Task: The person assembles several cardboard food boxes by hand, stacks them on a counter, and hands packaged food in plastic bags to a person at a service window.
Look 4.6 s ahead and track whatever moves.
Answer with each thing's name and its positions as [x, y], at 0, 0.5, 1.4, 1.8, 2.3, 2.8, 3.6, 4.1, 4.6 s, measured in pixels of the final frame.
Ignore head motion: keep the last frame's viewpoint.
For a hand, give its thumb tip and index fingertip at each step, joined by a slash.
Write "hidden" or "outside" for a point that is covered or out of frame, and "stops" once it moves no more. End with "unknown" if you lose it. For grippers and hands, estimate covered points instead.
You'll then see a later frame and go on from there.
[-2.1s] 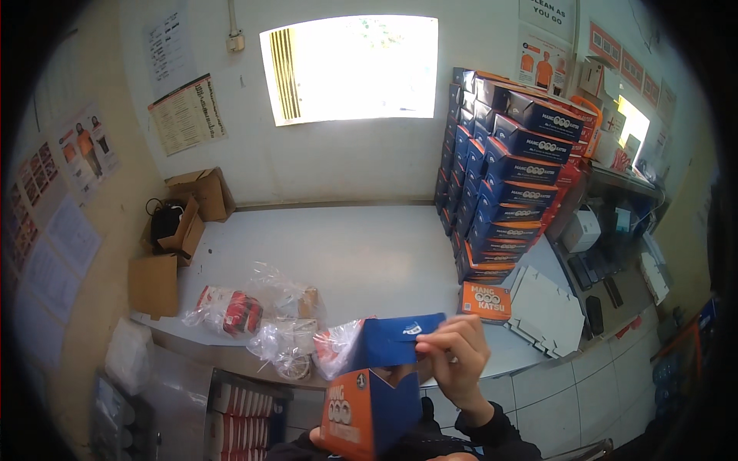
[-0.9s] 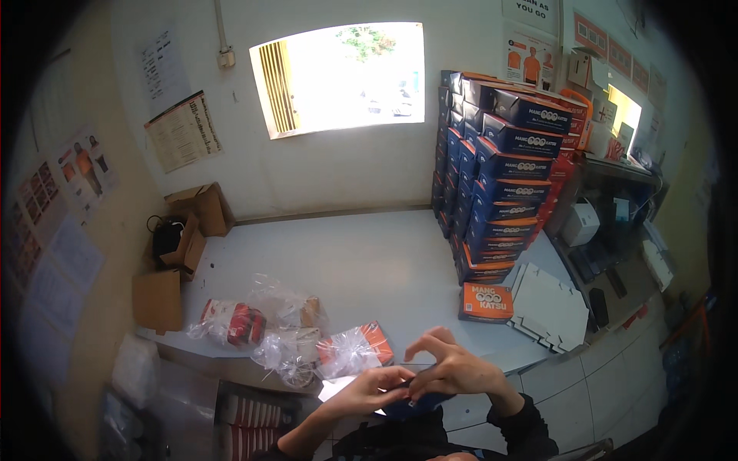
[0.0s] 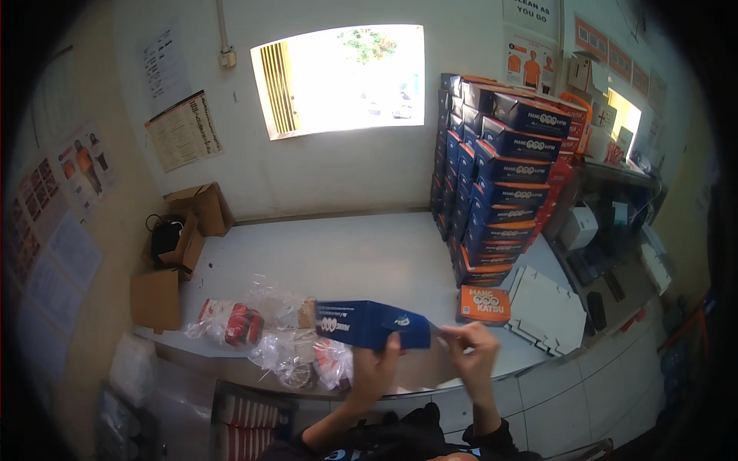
orange and blue food box: [375, 328] [379, 347] [414, 356] [411, 366] [378, 362] [401, 356] [429, 400] [475, 333] [478, 309]
left hand: [395, 335]/[389, 319] [411, 352]/[409, 338] [410, 399]/[405, 318] [416, 409]/[400, 327] [342, 340]/[374, 333] [370, 351]/[414, 349] [433, 419]/[414, 366] [456, 343]/[435, 338] [476, 303]/[478, 316]
right hand: [432, 349]/[447, 326] [430, 366]/[439, 353] [448, 375]/[430, 340] [454, 401]/[434, 394] [426, 401]/[410, 390] [413, 397]/[415, 365] [432, 436]/[447, 375] [493, 347]/[515, 321] [520, 337]/[523, 322]

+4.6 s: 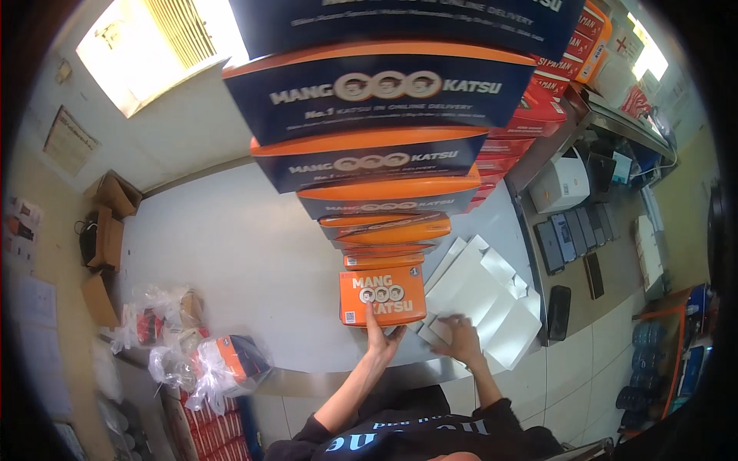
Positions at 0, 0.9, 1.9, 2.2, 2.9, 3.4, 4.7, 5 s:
orange and blue food box: [484, 303] [493, 311] [285, 458] [208, 452] [233, 439] [280, 405] outside outside
left hand: [367, 303]/[382, 305] outside [290, 456]/[302, 441] [223, 434]/[218, 408] [260, 425]/[262, 412] [249, 442]/[244, 437] outside outside
right hand: [434, 343]/[444, 323] [525, 310]/[526, 306] outside outside [269, 416]/[269, 412] [288, 334]/[297, 318] outside outside

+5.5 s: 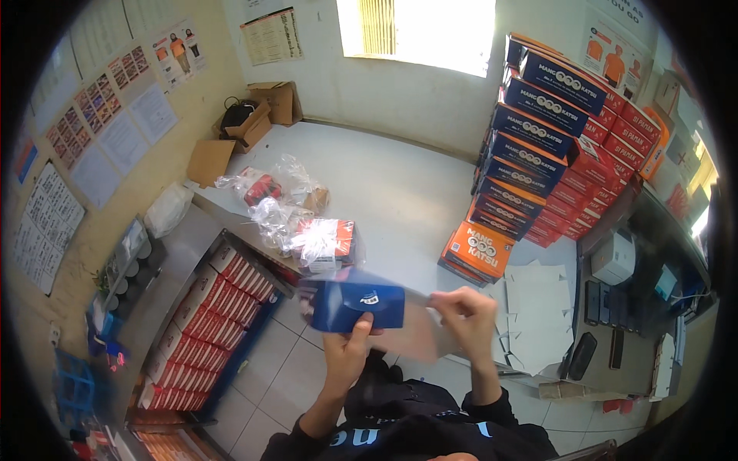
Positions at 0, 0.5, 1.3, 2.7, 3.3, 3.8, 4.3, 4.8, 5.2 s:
orange and blue food box: [363, 309] [369, 313] [422, 317] [381, 313] [419, 310] [434, 368] [439, 288] [470, 237] [480, 238]
left hand: [369, 309]/[370, 296] [393, 321]/[390, 309] [419, 362]/[426, 293] [351, 285]/[384, 278] [394, 330]/[415, 317] [429, 369]/[428, 317] [438, 309]/[407, 273] [467, 278]/[487, 260] [482, 283]/[503, 269]
right hand: [434, 306]/[435, 298] [413, 332]/[424, 325] [460, 337]/[445, 306] [436, 361]/[423, 356] [433, 320]/[448, 286] [427, 362]/[443, 321] [436, 344]/[486, 296] [506, 289]/[527, 284] [529, 304]/[530, 306]

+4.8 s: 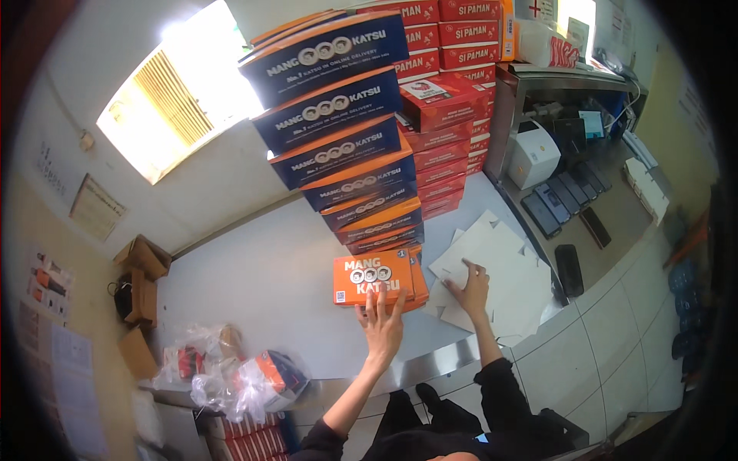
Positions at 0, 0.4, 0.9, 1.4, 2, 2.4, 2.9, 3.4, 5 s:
orange and blue food box: [496, 274] [499, 275] [478, 399] [340, 460] [197, 420] [183, 407] [148, 422] [159, 414] [172, 444]
plastic bag with orange and blue box: [271, 383] [271, 383] [271, 383] [271, 383] [271, 383] [271, 383] [271, 383] [271, 383] [252, 335]
left hand: [401, 318]/[406, 292] [417, 316]/[426, 293] [464, 428]/[455, 411] outside/[360, 450] [224, 458]/[234, 445] [205, 443]/[213, 426] [164, 402]/[154, 394] [174, 386]/[169, 379] [166, 446]/[164, 444]
right hand: [449, 286]/[465, 264] [481, 277]/[484, 275] [503, 399]/[492, 398] [359, 452]/[348, 438] [212, 439]/[195, 433] [198, 445]/[186, 446] [167, 374]/[163, 375] [174, 396]/[168, 382] [256, 331]/[260, 334]

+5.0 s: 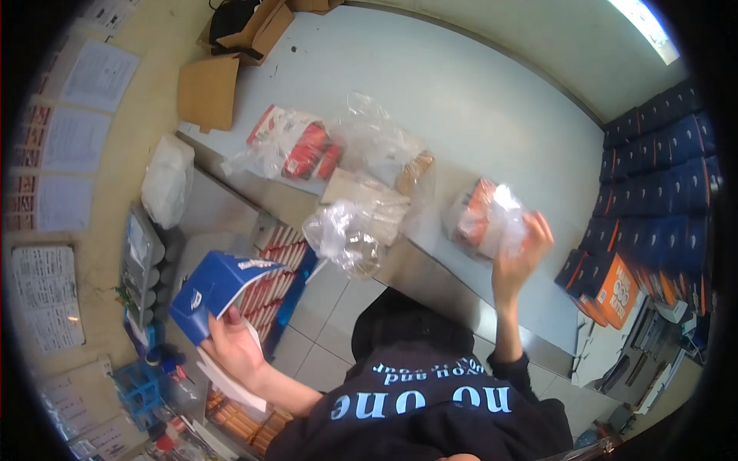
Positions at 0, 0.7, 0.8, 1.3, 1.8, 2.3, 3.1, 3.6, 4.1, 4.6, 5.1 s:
orange and blue food box: [221, 305] [182, 201] [180, 197] [181, 199] [178, 210] [181, 195] [185, 195] [186, 197] [191, 186] stops
plastic bag with brown carton: [390, 156] [390, 156] [390, 156] [390, 156] [414, 158] [395, 158] [390, 158] [390, 156] [392, 151] [394, 150] [381, 148]
left hand: [209, 310]/[202, 299] [166, 204]/[166, 194] [165, 199]/[165, 189] [161, 204]/[167, 193] [160, 217]/[167, 204] [165, 203]/[171, 190] [168, 202]/[174, 189] [171, 203]/[176, 191] [174, 192]/[181, 180] stops
right hand: [505, 226]/[503, 230] [376, 229]/[358, 207] [375, 228]/[357, 206] [384, 221]/[374, 191] [424, 134]/[425, 131] [406, 159]/[412, 129] [401, 144]/[403, 130] [391, 141]/[409, 138] [390, 129]/[415, 139] [392, 128]/[417, 144] [379, 147]/[401, 131]

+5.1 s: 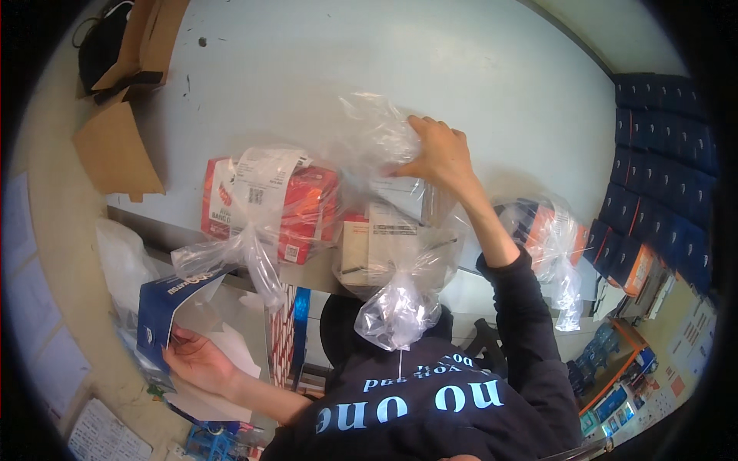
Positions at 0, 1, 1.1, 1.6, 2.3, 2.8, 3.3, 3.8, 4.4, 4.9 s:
orange and blue food box: [175, 328] [172, 330] [172, 329] [175, 337] [177, 336] [143, 440] [177, 460] outside [616, 404] [598, 354]
plastic bag with brown carton: [398, 179] [559, 272] [567, 281] [563, 325] [553, 292] hidden hidden hidden hidden hidden
left hand: [163, 346]/[160, 329] [164, 349]/[155, 332] [165, 348]/[155, 332] [167, 366]/[159, 345] [182, 346]/[177, 331] [296, 331]/[241, 300] [381, 213]/[325, 166] [429, 360]/[385, 344] [604, 405]/[623, 384] [549, 362]/[585, 357]
right hand: [387, 167]/[406, 129] [647, 280]/[635, 298] [649, 277]/[639, 299] [644, 310]/[631, 333] [644, 262]/[635, 272] unknown

